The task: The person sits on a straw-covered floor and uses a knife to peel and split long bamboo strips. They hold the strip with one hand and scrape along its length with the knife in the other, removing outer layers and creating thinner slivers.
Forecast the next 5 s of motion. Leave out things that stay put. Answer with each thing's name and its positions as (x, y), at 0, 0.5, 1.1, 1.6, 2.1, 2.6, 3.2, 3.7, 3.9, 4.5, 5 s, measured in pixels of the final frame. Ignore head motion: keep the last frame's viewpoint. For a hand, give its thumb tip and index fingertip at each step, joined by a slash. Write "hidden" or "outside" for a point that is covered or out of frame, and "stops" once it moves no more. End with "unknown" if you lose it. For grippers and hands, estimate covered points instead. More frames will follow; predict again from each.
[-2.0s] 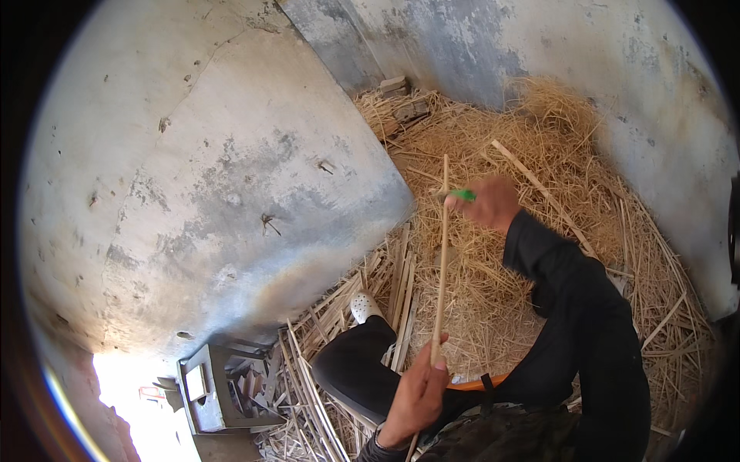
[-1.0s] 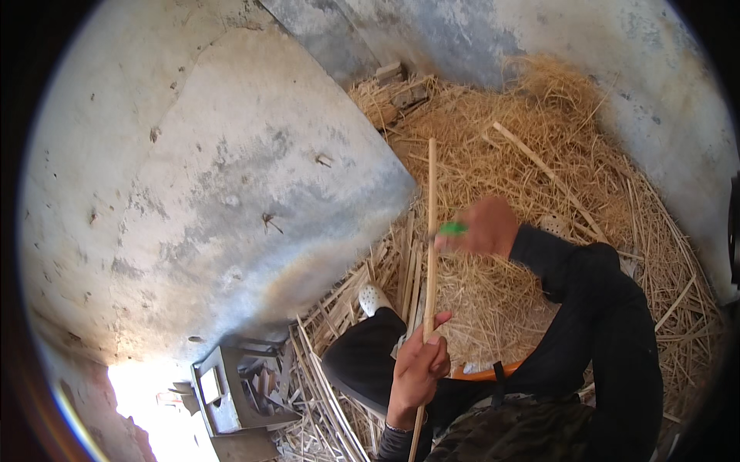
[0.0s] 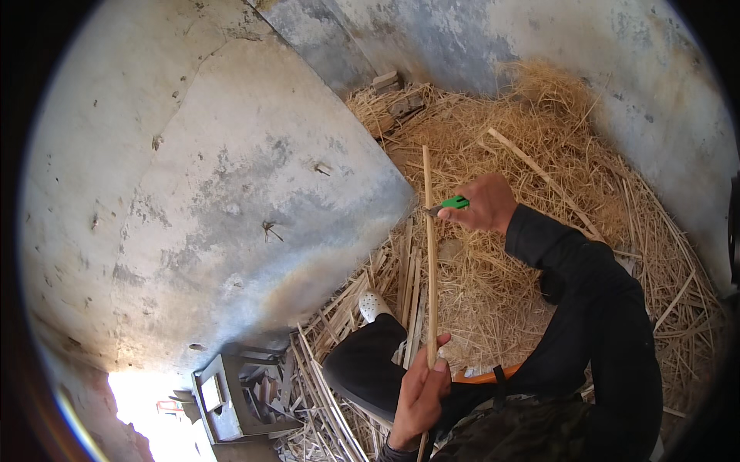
long bamboo strip: (432, 289) (446, 293) (409, 286) (425, 273) (417, 282) (422, 284) (408, 290) (421, 284) (417, 286) (428, 293) (430, 294)
green-handled knife: (452, 204) (467, 156) (458, 203) (441, 283) (434, 292) (444, 257) (492, 158) (443, 289) (439, 266) (443, 257) (449, 246)
left hand: (441, 363)/(442, 340) (448, 371)/(452, 349) (412, 328)/(423, 312) (430, 331)/(419, 309) (424, 339)/(412, 315) (428, 342)/(417, 315) (418, 352)/(419, 331) (428, 338)/(423, 312) (425, 338)/(419, 313) (434, 348)/(426, 324) (435, 344)/(428, 319)
right hand: (441, 221)/(474, 215) (456, 167)/(488, 168) (445, 215)/(466, 214) (434, 303)/(467, 277) (429, 300)/(458, 274) (436, 279)/(464, 250) (474, 158)/(507, 174) (435, 293)/(467, 267) (431, 293)/(464, 269) (435, 256)/(464, 241) (437, 270)/(465, 259)

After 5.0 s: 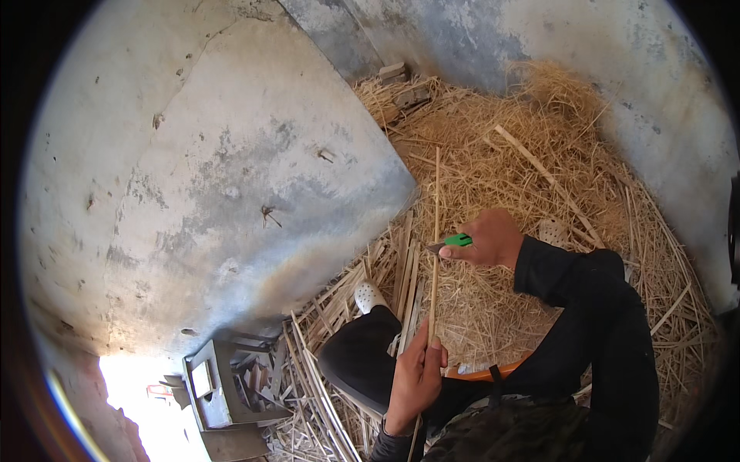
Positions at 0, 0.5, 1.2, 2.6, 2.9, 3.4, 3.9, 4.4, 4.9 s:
long bamboo strip: (434, 289) (433, 293) (428, 300) (439, 303) (425, 301) (429, 304) (420, 292) (428, 296) (435, 307)
green-handled knife: (454, 241) (454, 269) (509, 157) (456, 225) (441, 258) (446, 234) (448, 296) (448, 252) (454, 241)
left hand: (436, 341)/(430, 314) (434, 353)/(426, 326) (429, 363)/(437, 342) (434, 355)/(435, 332) (435, 357)/(434, 333) (444, 370)/(442, 346) (418, 345)/(434, 329) (431, 346)/(435, 325) (437, 362)/(442, 342)
right hand: (442, 265)/(469, 256) (444, 287)/(482, 265) (490, 162)/(517, 180) (438, 259)/(466, 243) (436, 266)/(471, 250) (445, 233)/(473, 225) (443, 294)/(464, 269) (437, 276)/(468, 261) (439, 273)/(475, 259)

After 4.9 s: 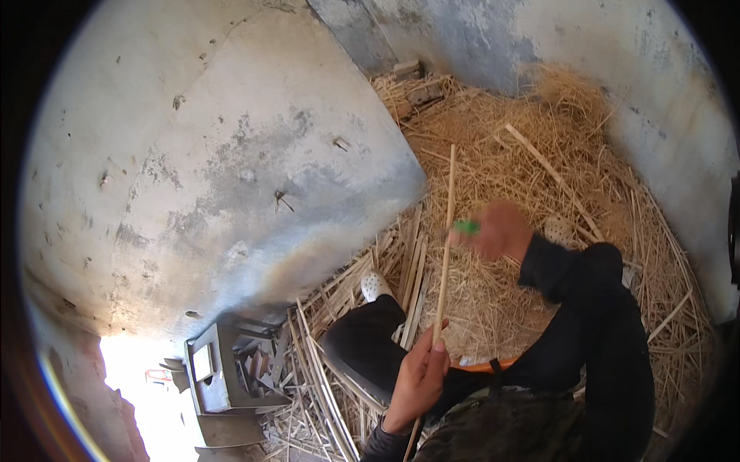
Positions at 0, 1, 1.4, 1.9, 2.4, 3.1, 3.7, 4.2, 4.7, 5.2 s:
long bamboo strip: (443, 289) (434, 284) (475, 287) (432, 276) (440, 277) (445, 284) (424, 271) (427, 268) (449, 284) (429, 275)
green-handled knife: (464, 228) (450, 247) (507, 153) (455, 257) (468, 212) (470, 219) (454, 282) (452, 254) (477, 177) (455, 286)
left hand: (443, 342)/(448, 324) (438, 340)/(440, 321) (449, 369)/(460, 349) (420, 314)/(434, 326) (428, 316)/(429, 336) (431, 332)/(434, 353) (414, 322)/(424, 341) (419, 314)/(428, 332) (434, 340)/(441, 361) (414, 328)/(428, 348)
right hand: (448, 257)/(483, 247) (445, 263)/(477, 244) (490, 153)/(518, 174) (442, 289)/(473, 265) (448, 253)/(486, 239) (456, 235)/(484, 233) (451, 272)/(474, 256) (442, 269)/(477, 248) (467, 190)/(495, 197) (448, 285)/(474, 266)

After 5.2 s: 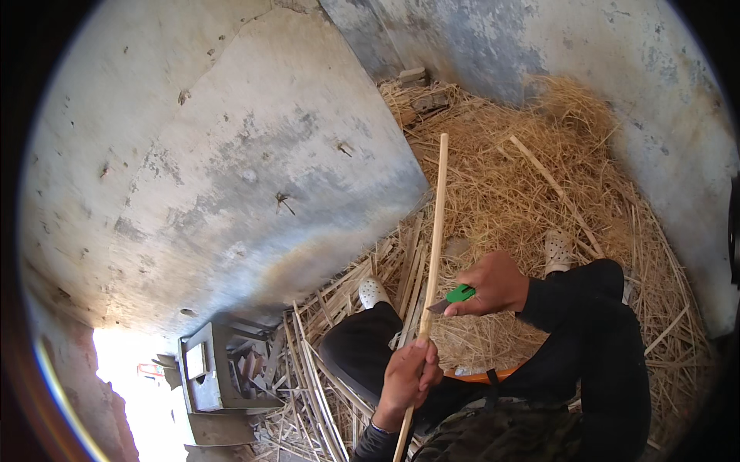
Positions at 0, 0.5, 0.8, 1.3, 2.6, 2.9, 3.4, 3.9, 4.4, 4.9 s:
long bamboo strip: (432, 284) (440, 289) (430, 285) (439, 292) (440, 290) (445, 302) (422, 290) (434, 295) (431, 293) (437, 290)
green-handled knife: (457, 296) (465, 244) (453, 260) (465, 222) (470, 211) (478, 197) (445, 295) (457, 249) (455, 259) (456, 265)
left hand: (415, 336)/(428, 357) (428, 332)/(440, 355) (426, 332)/(437, 353) (437, 341)/(445, 359) (425, 337)/(435, 357) (428, 356)/(437, 376) (412, 342)/(426, 361) (422, 343)/(434, 362) (420, 337)/(428, 356) (426, 337)/(431, 357)
right hand: (450, 294)/(477, 277) (451, 276)/(471, 261) (452, 256)/(485, 242) (451, 256)/(479, 244) (450, 245)/(480, 239) (465, 213)/(496, 219) (441, 290)/(462, 273) (439, 315)/(464, 291) (443, 287)/(474, 266) (446, 284)/(473, 263)

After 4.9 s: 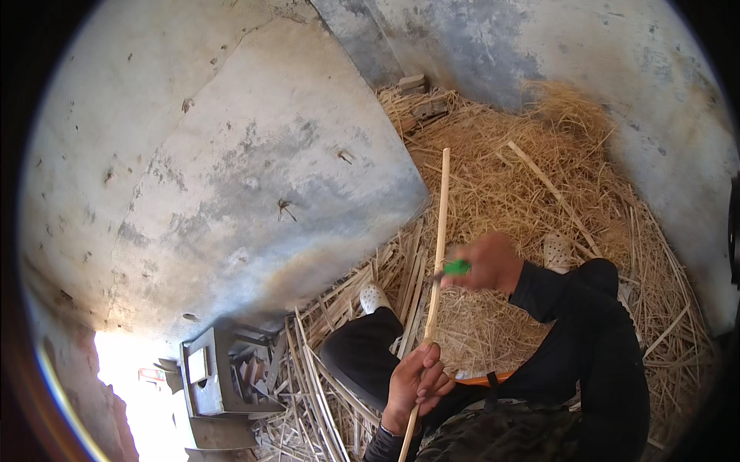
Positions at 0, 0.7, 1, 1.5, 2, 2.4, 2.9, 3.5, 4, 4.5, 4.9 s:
long bamboo strip: (435, 293) (426, 297) (432, 283) (438, 286) (481, 301) (428, 289) (440, 293) (439, 287) (434, 290) (453, 299) (426, 292)
green-handled knife: (453, 269) (496, 178) (458, 252) (458, 255) (526, 150) (450, 270) (467, 214) (454, 288) (455, 263) (487, 181) (459, 283)
left hand: (425, 339)/(429, 358) (417, 350)/(428, 369) (421, 334)/(432, 352) (423, 335)/(435, 354) (448, 375)/(456, 395) (419, 340)/(432, 357) (427, 342)/(438, 360) (422, 344)/(422, 361) (425, 344)/(423, 361) (434, 367)/(434, 388) (418, 343)/(429, 359)
right hand: (444, 287)/(470, 267) (479, 187)/(509, 198) (443, 288)/(476, 269) (445, 280)/(474, 256) (501, 152)/(525, 174) (440, 283)/(462, 264) (456, 236)/(483, 236) (443, 288)/(472, 270) (444, 281)/(475, 264) (479, 186)/(506, 196) (456, 281)/(482, 266)

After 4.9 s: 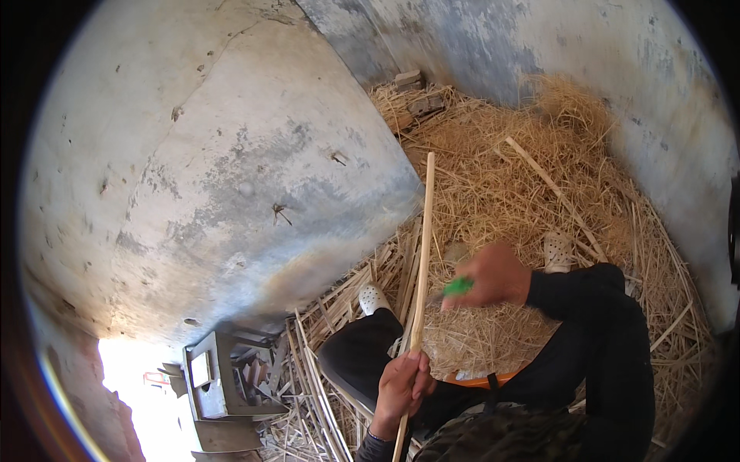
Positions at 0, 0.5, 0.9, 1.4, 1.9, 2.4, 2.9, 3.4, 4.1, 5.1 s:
long bamboo strip: (421, 298) (441, 305) (435, 306) (430, 306) (446, 309) (422, 312) (425, 291) (427, 299) (418, 299) (443, 315)
green-handled knife: (456, 288) (466, 212) (463, 212) (449, 258) (486, 175) (512, 156) (439, 294) (446, 268) (441, 282) (495, 169)
left hand: (414, 350)/(424, 367) (424, 361)/(436, 379) (426, 366)/(436, 383) (428, 367)/(435, 384) (437, 369)/(445, 385) (418, 372)/(436, 376) (424, 347)/(426, 328) (425, 349)/(422, 332) (421, 349)/(412, 327) (431, 370)/(426, 350)
right hand: (452, 287)/(479, 270) (445, 256)/(479, 252) (451, 240)/(479, 240) (441, 271)/(479, 258) (473, 182)/(508, 190) (495, 161)/(527, 180) (432, 310)/(464, 285) (433, 299)/(468, 278) (431, 306)/(470, 286) (483, 177)/(517, 190)

